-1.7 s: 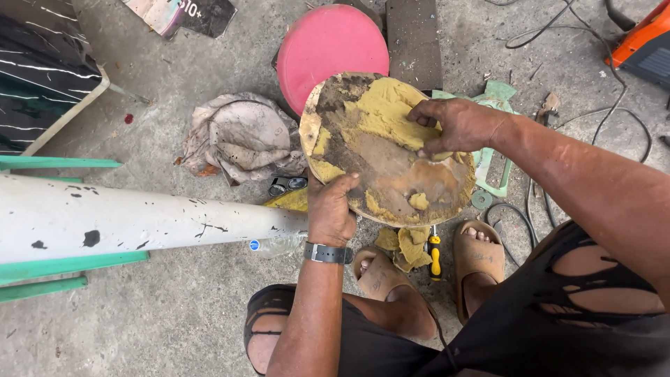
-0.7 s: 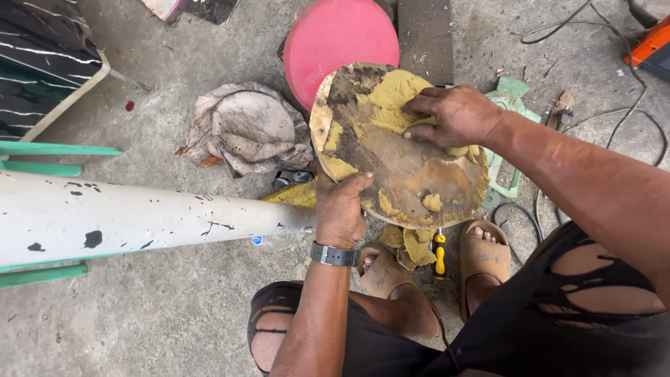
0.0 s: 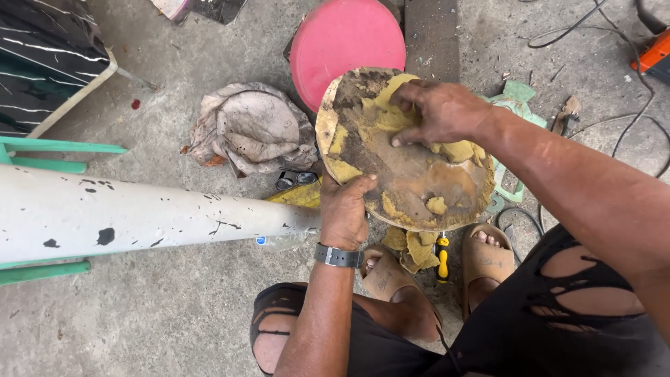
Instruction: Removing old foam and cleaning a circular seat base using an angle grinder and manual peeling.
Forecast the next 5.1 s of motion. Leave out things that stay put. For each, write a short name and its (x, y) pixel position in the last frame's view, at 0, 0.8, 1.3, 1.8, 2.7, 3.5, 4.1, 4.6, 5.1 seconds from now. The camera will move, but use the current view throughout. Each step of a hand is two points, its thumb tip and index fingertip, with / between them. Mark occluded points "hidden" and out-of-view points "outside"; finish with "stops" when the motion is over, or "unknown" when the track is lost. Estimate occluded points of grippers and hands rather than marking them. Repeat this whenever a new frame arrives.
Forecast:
large yellow foam sheet: (400, 109) (431, 130) (424, 130) (406, 113) (407, 107) (414, 116) stops
left hand: (378, 180)/(354, 152) (377, 181)/(335, 156) (371, 179)/(350, 154) (377, 179)/(356, 154) (377, 176)/(356, 161) (371, 173)/(350, 160) (366, 170)/(346, 151) (366, 164)/(345, 153) (369, 164)/(349, 154)
right hand: (400, 142)/(399, 108) (391, 131)/(378, 113) (394, 128)/(401, 120) (412, 124)/(412, 113) (452, 126)/(449, 113) (462, 152)/(447, 130) (471, 157)/(460, 130) (474, 158)/(461, 138) (470, 159)/(465, 136)

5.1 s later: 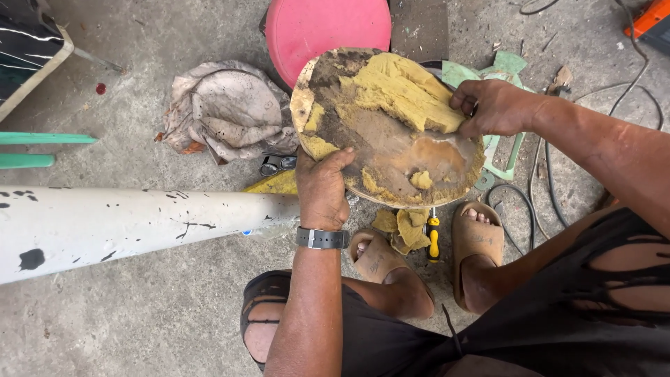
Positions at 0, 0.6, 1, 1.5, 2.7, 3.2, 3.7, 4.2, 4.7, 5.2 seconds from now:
round wooden seat base: (387, 129) (386, 129) (360, 122) (382, 114) (374, 112) (373, 111) (366, 68) (348, 82) (361, 88) (375, 81)
large yellow foam sheet: (404, 94) (399, 91) (399, 70) (402, 179) (400, 190) (567, 155) (522, 207) (383, 230) stops
narrow yellow foam strip: hidden hidden hidden hidden hidden (387, 185) (387, 185) (375, 170) (371, 187) (496, 199)
left hand: (355, 149)/(333, 139) (369, 158)/(362, 155) (318, 163)/(304, 148) (335, 130)/(307, 100) (307, 103)/(286, 115) (305, 98)/(283, 113) (274, 87)/(261, 98) (282, 105)/(277, 114) (295, 101)/(289, 115) (299, 80)/(287, 92)
right hand: (462, 139)/(456, 113) (425, 134)/(429, 96) (427, 116)/(433, 106) (406, 177)/(393, 173) (432, 204)/(408, 182) (617, 135)/(540, 159) (516, 201)/(502, 183) (378, 208)/(369, 157) (365, 197)/(374, 184) (490, 207)/(504, 215)

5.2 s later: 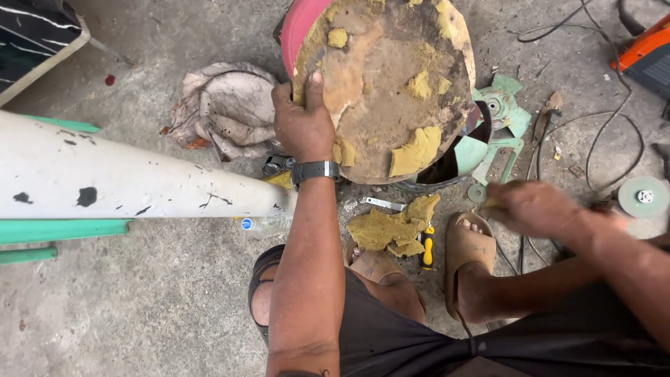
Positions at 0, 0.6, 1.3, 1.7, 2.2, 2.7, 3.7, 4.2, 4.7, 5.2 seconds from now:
round wooden seat base: (384, 84) (378, 95) (380, 93) (381, 96) (378, 104) (375, 104) (375, 115) (380, 108) (380, 115) (379, 114)
narrow yellow foam strip: (488, 205) (429, 276) stops
small yellow foam chunk: (421, 149) (421, 149) (421, 149) (408, 157) (408, 175) (416, 184) (485, 224) hidden hidden hidden
left hand: (315, 77)/(302, 88) (317, 80)/(303, 92) (313, 77)/(291, 82) (317, 92)/(297, 100) (321, 104)/(301, 110) (311, 112)/(293, 119) (302, 120)/(292, 127) (301, 126)/(306, 137) (304, 139)/(308, 148) (301, 138)/(304, 144)
right hand: (482, 210)/(495, 218) (401, 188)/(395, 169) (451, 215)/(457, 220) (403, 177)/(420, 142) (422, 160)/(426, 156) (434, 164)/(435, 160) (466, 233)/(493, 240) (365, 202)/(371, 183) (351, 195)/(359, 182) (347, 201)/(355, 188)

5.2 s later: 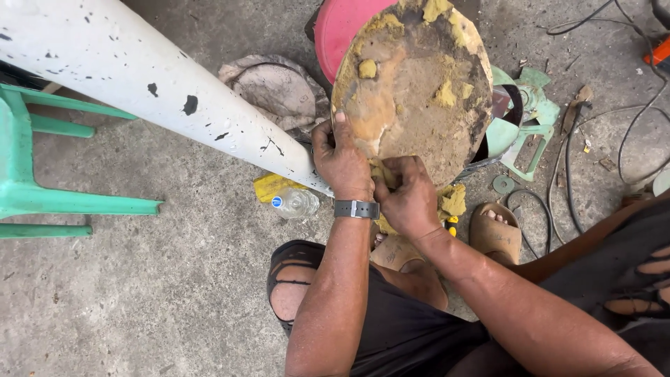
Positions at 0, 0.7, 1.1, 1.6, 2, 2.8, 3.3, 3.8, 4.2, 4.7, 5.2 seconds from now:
left hand: (337, 114)/(339, 120) (336, 121)/(339, 126) (359, 122)/(354, 126) (361, 111)/(350, 111) (357, 109)/(351, 109) (362, 120)/(358, 117) (367, 117)/(364, 120) (360, 117)/(352, 114) (356, 121)/(346, 114) (357, 121)/(347, 116) (357, 121)/(351, 119)
right hand: (377, 179)/(385, 166) (379, 182)/(387, 165) (385, 189)/(394, 188) (397, 229)/(405, 226) (454, 157)/(459, 144) (456, 98)/(450, 88) (453, 98)/(456, 94) (448, 93)/(453, 89) (496, 90)/(489, 86) (446, 101)/(446, 100) (504, 71)/(500, 69)

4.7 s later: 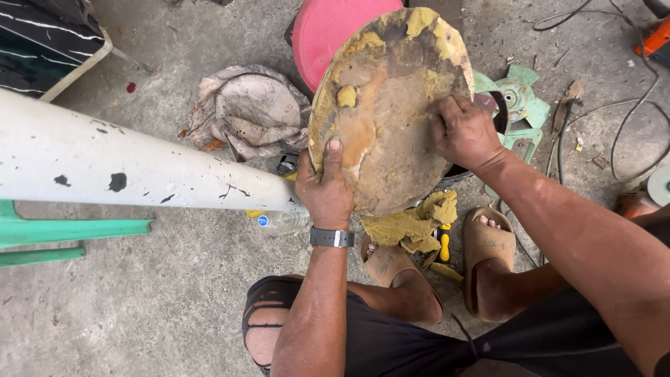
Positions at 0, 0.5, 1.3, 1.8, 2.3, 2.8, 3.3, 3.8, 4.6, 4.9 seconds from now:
round wooden seat base: (392, 110) (389, 117) (395, 113) (394, 113) (391, 116) (400, 114) (398, 115) (402, 117) (405, 118) (411, 126)
left hand: (335, 144)/(325, 138) (335, 145)/(329, 141) (337, 148)/(332, 144) (339, 147)/(332, 145) (335, 146)/(329, 145) (346, 148)/(341, 151) (345, 144)/(341, 154) (348, 152)/(337, 144) (355, 156)/(349, 164) (360, 146)/(356, 160)
right hand: (430, 112)/(430, 111) (488, 79)/(484, 78) (443, 110)/(447, 100) (449, 108)/(453, 104) (425, 225)/(423, 222) (454, 112)/(459, 107) (417, 219)/(414, 215) (446, 59)/(470, 8) (466, 2)/(488, 23) (475, 8)/outside

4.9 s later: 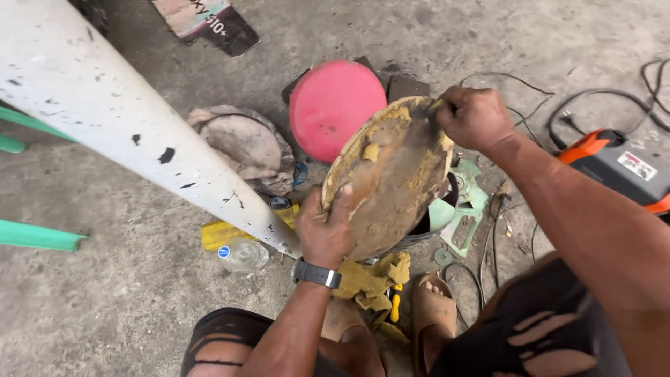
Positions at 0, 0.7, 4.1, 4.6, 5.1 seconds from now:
round wooden seat base: (388, 178) (404, 177) hidden (385, 165) (386, 170)
left hand: (344, 185)/(338, 198) (349, 144)/(335, 141) unknown
right hand: (441, 107)/(443, 101) (463, 137)/(461, 123) (453, 124)/(444, 126) (510, 100)/(501, 111) (446, 134)/(436, 137)

